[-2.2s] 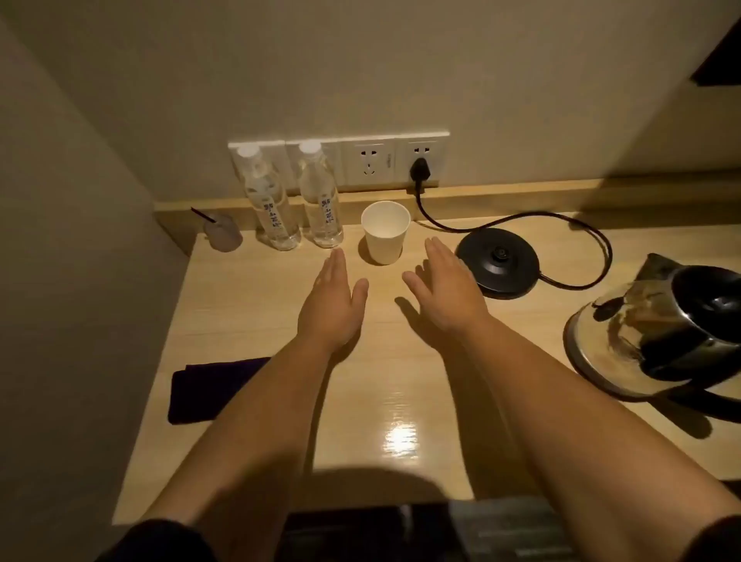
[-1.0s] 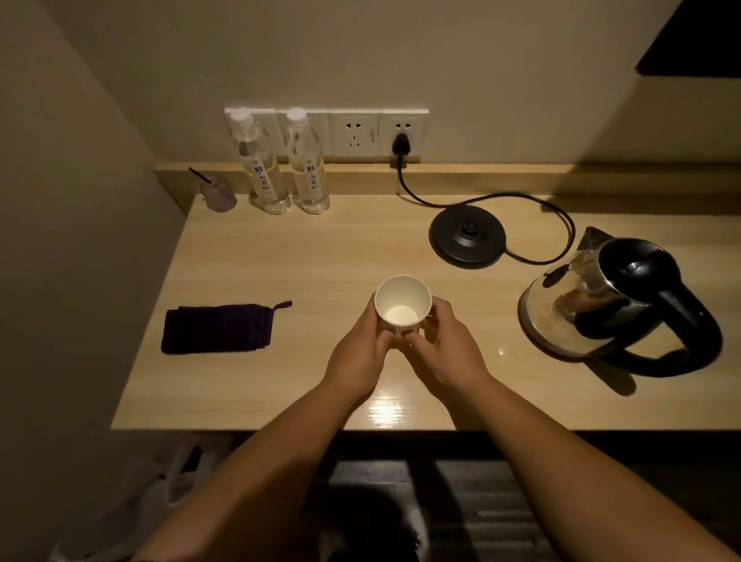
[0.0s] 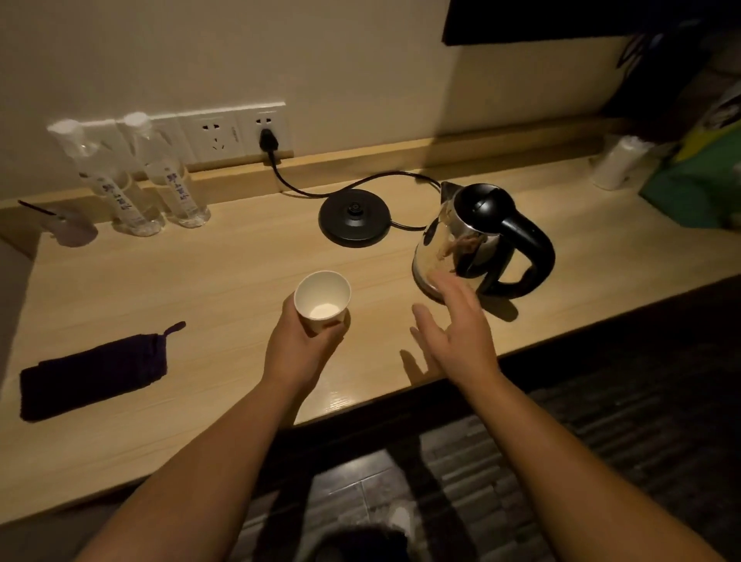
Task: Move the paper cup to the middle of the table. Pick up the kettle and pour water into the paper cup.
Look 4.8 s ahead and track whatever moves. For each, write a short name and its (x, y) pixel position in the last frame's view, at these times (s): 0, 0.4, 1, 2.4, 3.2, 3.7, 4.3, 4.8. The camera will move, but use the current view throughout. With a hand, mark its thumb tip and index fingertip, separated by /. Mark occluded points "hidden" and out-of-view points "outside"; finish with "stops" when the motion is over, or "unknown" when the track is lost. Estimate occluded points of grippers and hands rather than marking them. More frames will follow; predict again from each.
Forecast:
white paper cup: (323, 300) (340, 293) stops
steel electric kettle with black handle: (472, 243) (469, 245) (454, 256) (447, 252) (441, 247) (445, 246) (447, 243) (447, 252)
left hand: (346, 323)/(309, 289) (358, 318)/(323, 282) stops
right hand: (415, 302)/(426, 268) (515, 250)/(536, 228) (509, 250)/(521, 230) (412, 231)/(412, 210) (396, 228)/(393, 203) (396, 228)/(395, 203) (397, 226)/(397, 200) (412, 228)/(408, 206)

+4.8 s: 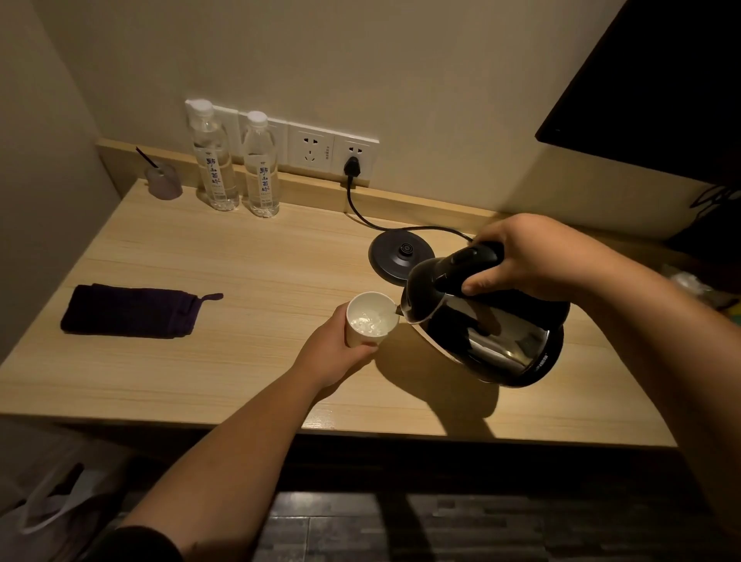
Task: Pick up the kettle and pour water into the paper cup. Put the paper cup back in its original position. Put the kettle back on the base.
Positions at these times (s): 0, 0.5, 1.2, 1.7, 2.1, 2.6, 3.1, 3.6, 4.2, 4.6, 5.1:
white paper cup: (370, 319) (369, 318) (367, 319) (369, 318) (371, 319) (362, 305) (322, 232) (317, 211) stops
steel electric kettle with black handle: (480, 317) (503, 336) (528, 325) (528, 332) stops
left hand: (377, 344)/(358, 300) (376, 346)/(357, 303) (376, 346)/(357, 302) (378, 347)/(359, 302) (382, 349)/(353, 293) (370, 326)/(351, 287) (313, 249)/(311, 217) (307, 229)/(305, 202) (304, 225)/(294, 200) (328, 302)/(319, 275) (363, 345)/(350, 310)
right hand: (462, 284)/(464, 263) (563, 340)/(572, 326) (580, 342)/(593, 339) (585, 360)/(625, 335) (387, 346)/(405, 296) (359, 328)/(371, 289) (316, 250)/(335, 220) (311, 228)/(329, 200) (320, 235)/(346, 202) (370, 287)/(377, 268) (452, 351)/(448, 337)

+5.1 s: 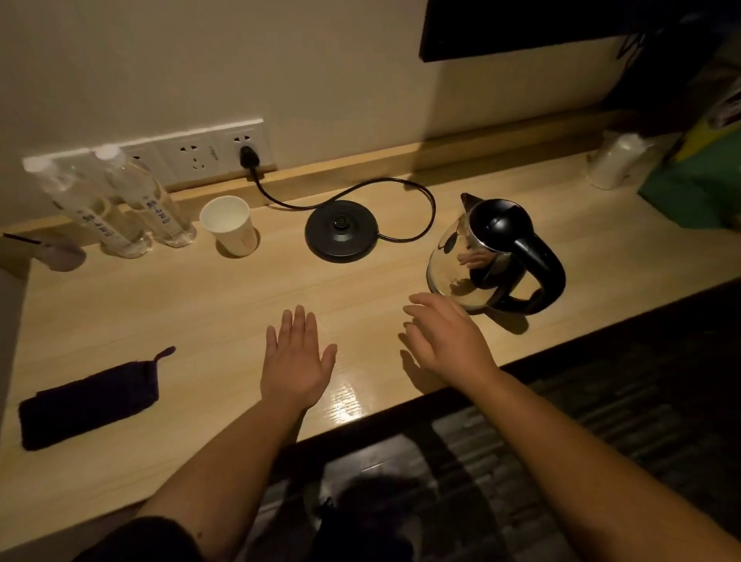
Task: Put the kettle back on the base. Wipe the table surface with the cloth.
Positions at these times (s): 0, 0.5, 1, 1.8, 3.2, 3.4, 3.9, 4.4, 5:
steel electric kettle with black handle: (486, 255) (478, 256) (468, 254) (372, 204) (349, 204) (350, 203) (348, 201) (352, 209) (352, 209)
left hand: (331, 342)/(307, 312) (333, 344)/(308, 315) (334, 343)/(310, 314) (333, 344)/(310, 311) (333, 345)/(310, 314) (333, 347)/(309, 320) (333, 344)/(308, 312) (328, 341)/(305, 309) (217, 407)/(173, 376)
right hand: (409, 327)/(404, 310) (517, 266)/(556, 234) (511, 264)/(532, 247) (396, 198)/(414, 178) (371, 191)/(386, 167) (375, 192)/(388, 168) (371, 190)/(384, 168) (356, 250)/(366, 206) (266, 390)/(272, 338)

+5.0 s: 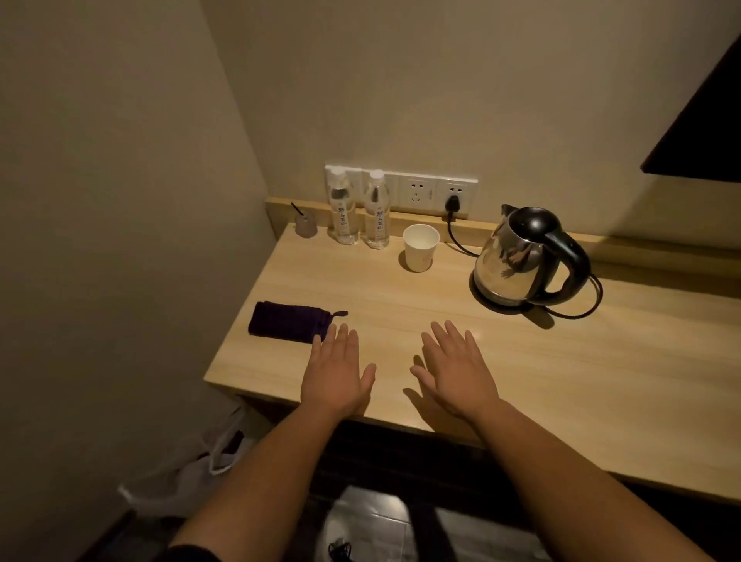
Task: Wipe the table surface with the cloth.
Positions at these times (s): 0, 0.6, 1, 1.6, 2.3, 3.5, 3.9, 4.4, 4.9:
folded dark purple cloth: (291, 322) (291, 322) (280, 322) (307, 393) (299, 236) (340, 361) (333, 256) (364, 332) (367, 416)
left hand: (373, 358)/(352, 324) (257, 342)/(234, 317) (219, 335)/(196, 329) (226, 329)/(225, 344) (228, 329)/(226, 345) (227, 328)/(225, 341) (228, 332)/(225, 348) (227, 329)/(223, 343) (227, 329)/(220, 344)
right hand: (412, 362)/(424, 332) (305, 343)/(316, 314) (261, 333)/(274, 303) (307, 419)/(283, 378) (295, 239)/(294, 226) (341, 333)/(325, 339) (327, 257)/(320, 244) (353, 344)/(345, 332) (368, 411)/(352, 407)

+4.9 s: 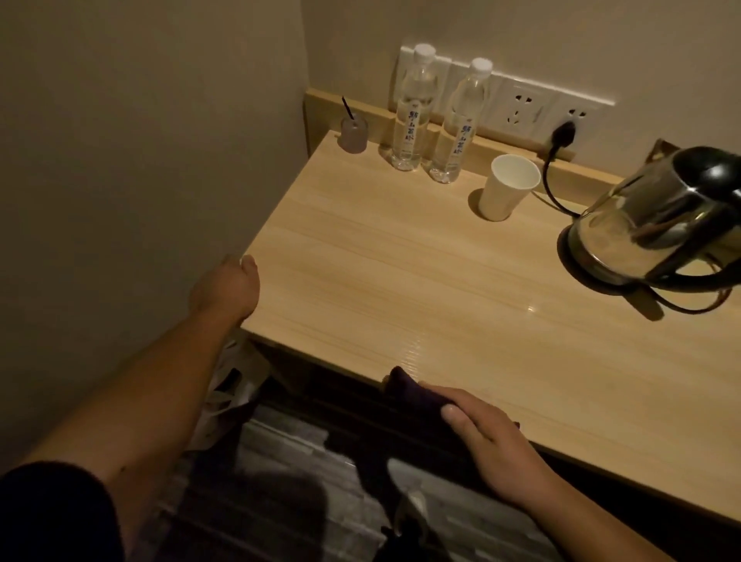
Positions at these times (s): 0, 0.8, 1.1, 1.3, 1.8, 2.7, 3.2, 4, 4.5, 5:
folded dark purple cloth: (426, 400) (431, 205) (477, 272) (508, 409) (557, 477) (569, 323) (545, 484) (561, 405) (420, 303) (371, 285)
left hand: (244, 253)/(232, 270) (295, 268)/(269, 245) (295, 268)/(268, 247) (295, 269)/(267, 248) (295, 271)/(268, 249) (294, 271)/(266, 255) (296, 273)/(268, 251) (513, 367)/(522, 314) (382, 282)/(393, 277) (298, 314)/(331, 290)
right hand: (442, 401)/(414, 388) (426, 213)/(417, 194) (474, 289)/(461, 267) (503, 428)/(485, 400) (580, 460)/(547, 442) (568, 344)/(553, 312) (547, 515)/(540, 474) (559, 357)/(520, 355) (459, 317)/(448, 307) (389, 311)/(391, 298)

